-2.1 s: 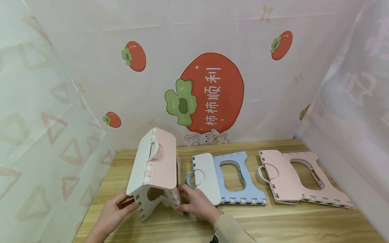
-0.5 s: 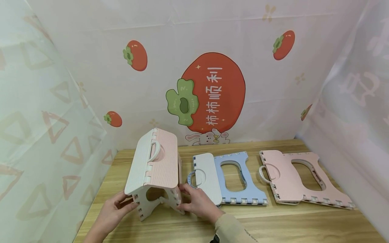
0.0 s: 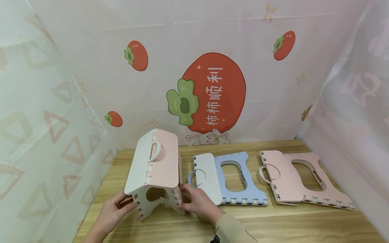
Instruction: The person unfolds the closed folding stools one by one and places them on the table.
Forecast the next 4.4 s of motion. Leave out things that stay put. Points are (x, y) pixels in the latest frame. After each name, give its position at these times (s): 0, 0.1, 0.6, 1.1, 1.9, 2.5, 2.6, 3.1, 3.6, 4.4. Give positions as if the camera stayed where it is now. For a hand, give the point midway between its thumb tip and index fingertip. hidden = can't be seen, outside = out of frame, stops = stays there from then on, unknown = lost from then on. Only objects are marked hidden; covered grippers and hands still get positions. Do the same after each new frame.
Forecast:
left hand: (134, 197) (134, 197) (134, 197) (134, 197) (119, 184) (130, 168) (133, 167) (140, 166) stops
right hand: (173, 200) (173, 200) (173, 200) (174, 200) (186, 180) (179, 167) (176, 166) (165, 165) (155, 165) (156, 164)

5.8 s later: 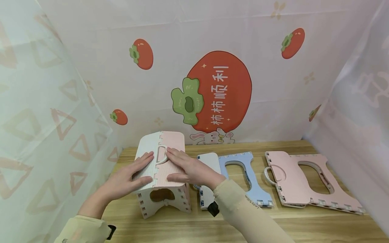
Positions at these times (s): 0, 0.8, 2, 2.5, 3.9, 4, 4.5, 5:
left hand: (149, 168) (150, 169) (151, 170) (149, 167) (151, 153) (149, 153) (143, 158) (137, 163)

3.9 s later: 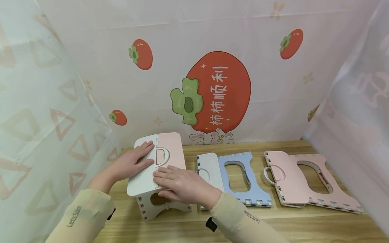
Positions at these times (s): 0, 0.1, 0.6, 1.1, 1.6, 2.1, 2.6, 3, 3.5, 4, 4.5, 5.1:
pink and white folding stool: (159, 174) (159, 174) (157, 173) (154, 173) (152, 172) (150, 169) (150, 167) (149, 165) (148, 160) (147, 155) (147, 152) (148, 151)
left hand: (150, 153) (149, 154) (142, 158) (136, 163) (133, 168) (135, 167) (137, 165) (138, 163) (139, 158) (140, 153) (141, 149) (141, 148)
right hand: (152, 189) (153, 187) (157, 180) (157, 179) (157, 175) (161, 167) (164, 163) (163, 166) (163, 162) (165, 157) (166, 153) (167, 152)

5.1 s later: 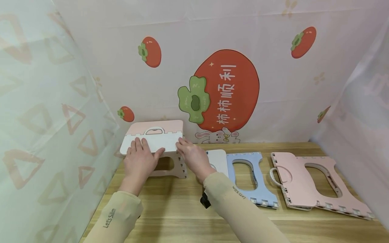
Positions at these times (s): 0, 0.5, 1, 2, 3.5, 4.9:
left hand: (148, 145) (152, 146) (177, 158) (201, 179) (199, 172) (194, 171)
right hand: (173, 150) (181, 153) (202, 159) (227, 175) (236, 197) (239, 201)

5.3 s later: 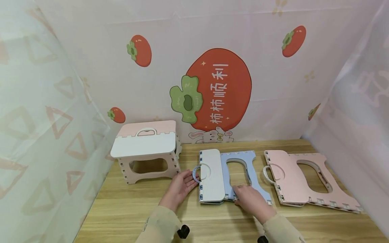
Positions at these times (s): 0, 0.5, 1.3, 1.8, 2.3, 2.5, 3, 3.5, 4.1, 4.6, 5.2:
blue and white folding stool: (229, 176) (229, 176) (229, 175) (229, 175) (229, 173) (229, 172) (226, 171) (225, 170) (224, 168) stops
left hand: (189, 172) (189, 172) (187, 171) (186, 169) (187, 166) (186, 164) (184, 161) (184, 158) (184, 155) (184, 153) (185, 151)
right hand: (233, 200) (232, 198) (231, 196) (231, 194) (233, 193) (233, 192) (229, 190) (229, 189) stops

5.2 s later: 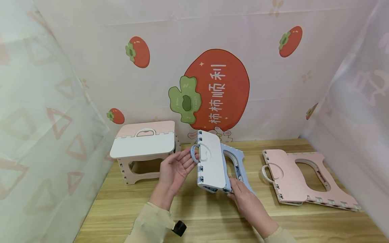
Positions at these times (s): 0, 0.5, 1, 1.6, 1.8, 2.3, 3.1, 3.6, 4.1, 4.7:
left hand: (183, 151) (184, 149) (185, 148) (184, 147) (185, 146) (184, 143) (187, 139) (189, 137) (192, 135) (195, 133)
right hand: (226, 187) (226, 187) (226, 187) (224, 187) (224, 187) (222, 187) (219, 187) (216, 187) (215, 187) (212, 188)

